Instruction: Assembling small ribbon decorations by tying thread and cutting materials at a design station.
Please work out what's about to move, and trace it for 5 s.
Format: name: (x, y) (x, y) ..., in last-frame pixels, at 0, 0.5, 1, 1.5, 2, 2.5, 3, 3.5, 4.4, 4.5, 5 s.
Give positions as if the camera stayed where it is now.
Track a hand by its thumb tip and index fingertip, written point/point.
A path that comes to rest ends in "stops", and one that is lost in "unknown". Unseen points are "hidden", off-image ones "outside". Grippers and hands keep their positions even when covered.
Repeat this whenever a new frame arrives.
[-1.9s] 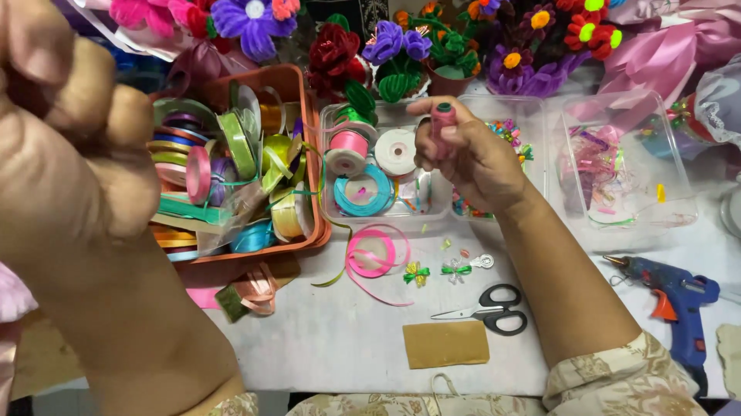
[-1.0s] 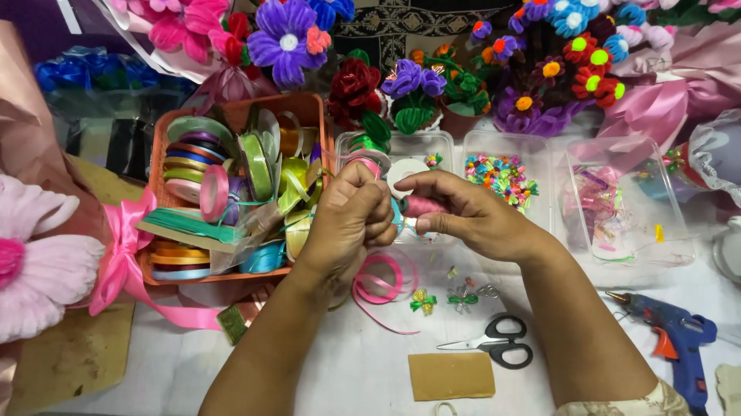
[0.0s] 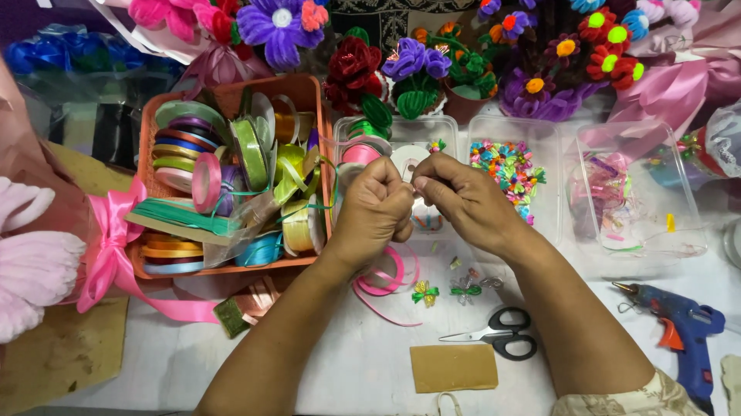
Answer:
small dark pink thread spool: (430, 200) (433, 201) (435, 193) (442, 188) (436, 196) (451, 175) (456, 165) (464, 185) (422, 222) stops
left hand: (415, 193)/(397, 193) (396, 180)/(373, 177) (405, 187)/(408, 162) (420, 187)/(417, 180) (414, 185)/(413, 189) (420, 201)/(418, 205) (419, 197)/(415, 203) (385, 165)/(400, 156) (410, 183)/(405, 131) (414, 182)/(412, 128) (380, 167)/(379, 124)
right hand: (417, 179)/(412, 191) (422, 218)/(411, 187) (421, 215)/(416, 171) (429, 206)/(430, 163) (427, 211)/(425, 173) (429, 191)/(433, 156) (443, 171)/(435, 146) (445, 200)/(439, 172) (435, 195)/(410, 168) (417, 223)/(396, 177) (434, 193)/(422, 194)

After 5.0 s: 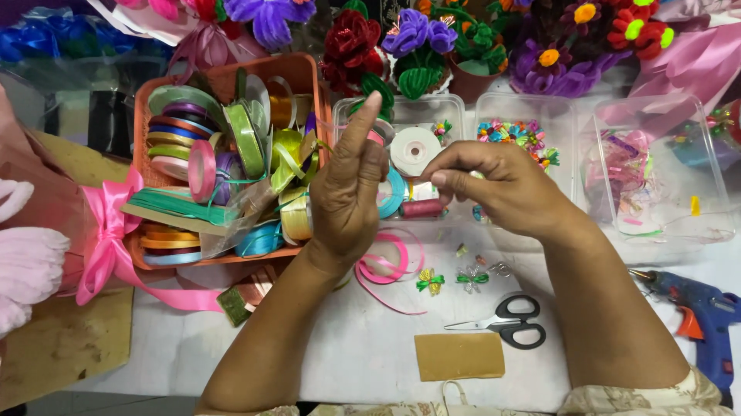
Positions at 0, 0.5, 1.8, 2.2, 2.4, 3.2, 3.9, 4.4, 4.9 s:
thin sewing needle: hidden hidden (513, 162) (667, 117) (606, 133) (474, 176) (456, 179) (418, 191) hidden
left hand: (374, 151)/(371, 104) (405, 174)/(421, 156) (442, 212)/(443, 209) (394, 205)/(390, 210) (366, 198)/(386, 174) (430, 228)/(435, 189) (417, 225)/(422, 190) (415, 194)/(416, 189) (409, 182)/(407, 178)
right hand: (434, 177)/(421, 178) (525, 108)/(529, 107) (477, 168)/(494, 171) (609, 126)/(634, 120) (558, 143)/(582, 139) (443, 185)/(456, 190) (435, 187)/(439, 189) (422, 197)/(422, 196) (444, 182)/(433, 162)

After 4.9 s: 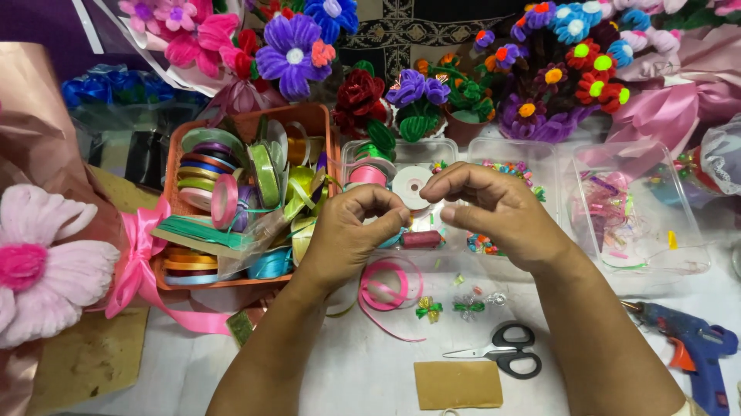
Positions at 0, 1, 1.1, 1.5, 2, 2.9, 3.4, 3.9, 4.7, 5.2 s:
left hand: (408, 213)/(407, 209) (409, 206)/(409, 202) (407, 203)/(407, 201) (404, 202)/(404, 202) (410, 204)/(410, 201) (423, 211)/(417, 209) (438, 229)/(432, 227) (441, 232)/(436, 233) (428, 220)/(425, 224) (399, 192)/(396, 196)
right hand: (438, 213)/(429, 195) (416, 213)/(418, 212) (415, 213)/(417, 212) (420, 219)/(421, 197) (424, 200)/(425, 200) (425, 197)/(427, 199) (452, 180)/(454, 186) (562, 170)/(564, 168) (633, 145)/(633, 149) (426, 200)/(428, 177)

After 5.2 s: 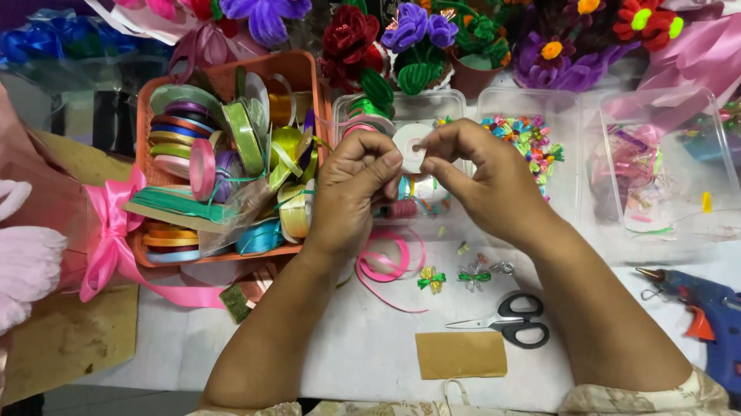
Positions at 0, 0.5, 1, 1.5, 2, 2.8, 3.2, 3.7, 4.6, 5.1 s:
small dark pink thread spool: (402, 209) (394, 207) (392, 209) (398, 209) (405, 207) (404, 171) (406, 187) (409, 181) (417, 179) (421, 199)
left hand: (397, 155)/(394, 160) (386, 141)/(384, 143) (388, 146)/(386, 147) (391, 152)/(390, 153) (387, 154)/(383, 132) (407, 180)/(399, 135) (400, 194)/(413, 151) (406, 190)/(414, 147) (425, 193)/(425, 150) (419, 218)/(433, 175)
right hand: (428, 163)/(431, 136) (400, 206)/(398, 192) (406, 214)/(402, 207) (405, 216)/(415, 204) (410, 214)/(414, 203) (488, 104)/(479, 87) (615, 51)/(611, 18) (499, 125)/(477, 110) (432, 175)/(431, 168) (467, 136)/(471, 130)

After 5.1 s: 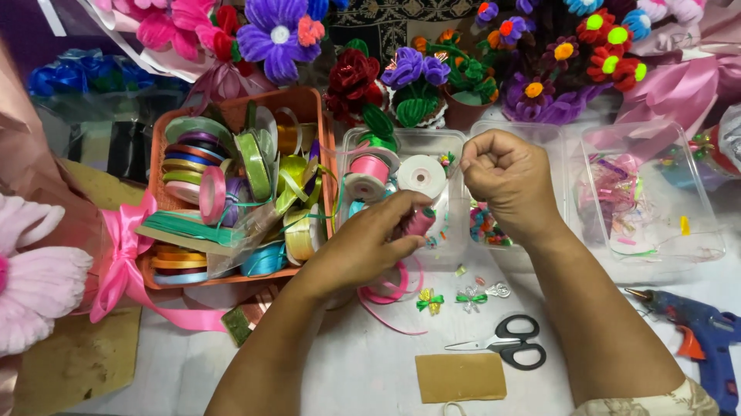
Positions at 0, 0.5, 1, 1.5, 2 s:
small dark pink thread spool: (419, 222) (407, 214) (392, 204) (392, 204) hidden
left hand: (417, 240)/(430, 200) (388, 218)/(394, 180) (469, 247)/(483, 247) (407, 223)/(407, 228) (410, 228)/(419, 185)
right hand: (461, 165)/(464, 159) (696, 98)/(653, 84) (590, 141)/(521, 115) unknown

